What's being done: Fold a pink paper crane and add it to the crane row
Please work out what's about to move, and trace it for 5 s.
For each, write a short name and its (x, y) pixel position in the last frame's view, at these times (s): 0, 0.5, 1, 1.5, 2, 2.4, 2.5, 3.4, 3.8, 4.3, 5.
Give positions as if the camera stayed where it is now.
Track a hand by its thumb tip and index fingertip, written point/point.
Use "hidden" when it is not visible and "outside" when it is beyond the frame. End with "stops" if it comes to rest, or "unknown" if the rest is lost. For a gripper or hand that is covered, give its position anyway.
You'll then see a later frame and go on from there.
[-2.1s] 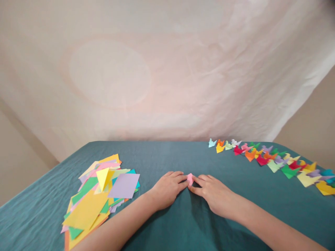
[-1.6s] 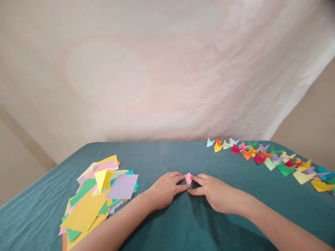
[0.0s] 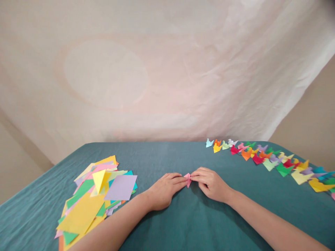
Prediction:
left hand: (173, 193)/(191, 184) (177, 190)/(191, 188) (179, 192)/(190, 189) (178, 190)/(190, 179) (178, 189)/(190, 182) (179, 190)/(191, 185) (178, 191)/(191, 187) (174, 190)/(190, 179) (173, 190)/(190, 179) (173, 189)/(189, 177) (185, 190)/(189, 180)
right hand: (201, 181)/(189, 181) (199, 182)/(188, 182) (199, 184)/(187, 182) (197, 184)/(188, 186) (200, 189)/(187, 188) (201, 193)/(189, 195) (200, 187)/(189, 193) (192, 182)/(189, 182) (192, 181)/(189, 181) (193, 175)/(189, 178) (192, 174)/(191, 177)

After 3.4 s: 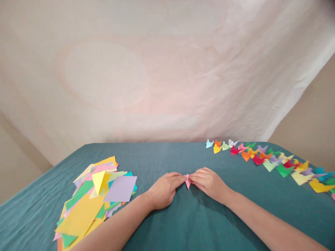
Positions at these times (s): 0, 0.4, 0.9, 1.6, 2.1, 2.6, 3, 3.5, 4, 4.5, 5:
left hand: (174, 191)/(191, 180) (174, 191)/(190, 180) (173, 190)/(189, 178) (185, 191)/(190, 181) (185, 192)/(189, 179) (186, 193)/(189, 179) (187, 195)/(191, 182) (187, 195)/(191, 183) (186, 193)/(191, 182) (187, 195)/(192, 183) (186, 201)/(192, 188)
right hand: (193, 183)/(189, 183) (193, 182)/(189, 182) (193, 176)/(190, 179) (192, 175)/(191, 178) (191, 174)/(192, 177) (192, 173)/(192, 177) (192, 174)/(193, 177) (192, 177)/(186, 177) (191, 178)/(186, 178) (192, 178)/(185, 173) (196, 178)/(186, 172)

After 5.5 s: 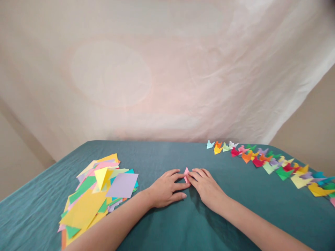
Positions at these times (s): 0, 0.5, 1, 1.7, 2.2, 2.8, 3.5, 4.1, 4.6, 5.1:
left hand: (186, 197)/(192, 186) (184, 190)/(186, 177) (185, 189)/(188, 176) (186, 180)/(190, 176) (186, 181)/(191, 176) (186, 180)/(189, 176) (190, 187)/(193, 175) (191, 191)/(194, 177) (190, 191)/(194, 177) (189, 194)/(194, 181)

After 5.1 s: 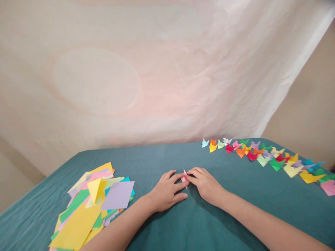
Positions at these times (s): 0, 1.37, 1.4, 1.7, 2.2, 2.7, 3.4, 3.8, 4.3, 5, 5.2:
left hand: (187, 197)/(190, 183) (186, 199)/(191, 185) (186, 200)/(191, 185) (186, 198)/(191, 185) (186, 199)/(190, 188) (183, 193)/(188, 185) (184, 194)/(188, 179) (184, 196)/(189, 180) (185, 196)/(190, 184) (183, 202)/(191, 191) (183, 197)/(190, 185)
right hand: (193, 183)/(185, 178) (199, 182)/(184, 177) (200, 183)/(185, 177) (198, 183)/(185, 179) stops

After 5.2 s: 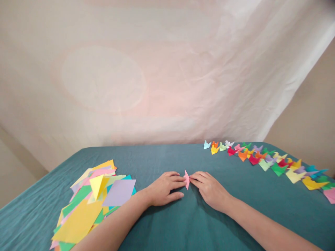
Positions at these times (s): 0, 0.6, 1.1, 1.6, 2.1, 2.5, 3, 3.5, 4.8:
left hand: (185, 197)/(192, 186) (184, 197)/(190, 185) (184, 198)/(190, 185) (184, 197)/(191, 184) (185, 197)/(191, 183) (184, 198)/(191, 183) (184, 198)/(190, 183) (182, 189)/(185, 187) (182, 191)/(189, 184)

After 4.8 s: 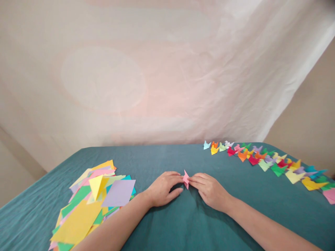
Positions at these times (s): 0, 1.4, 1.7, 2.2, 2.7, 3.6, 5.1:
left hand: (182, 191)/(189, 184) (184, 194)/(188, 179) (185, 196)/(188, 179) (186, 196)/(188, 180) (187, 197)/(189, 182) (185, 194)/(190, 185) (182, 205)/(190, 195)

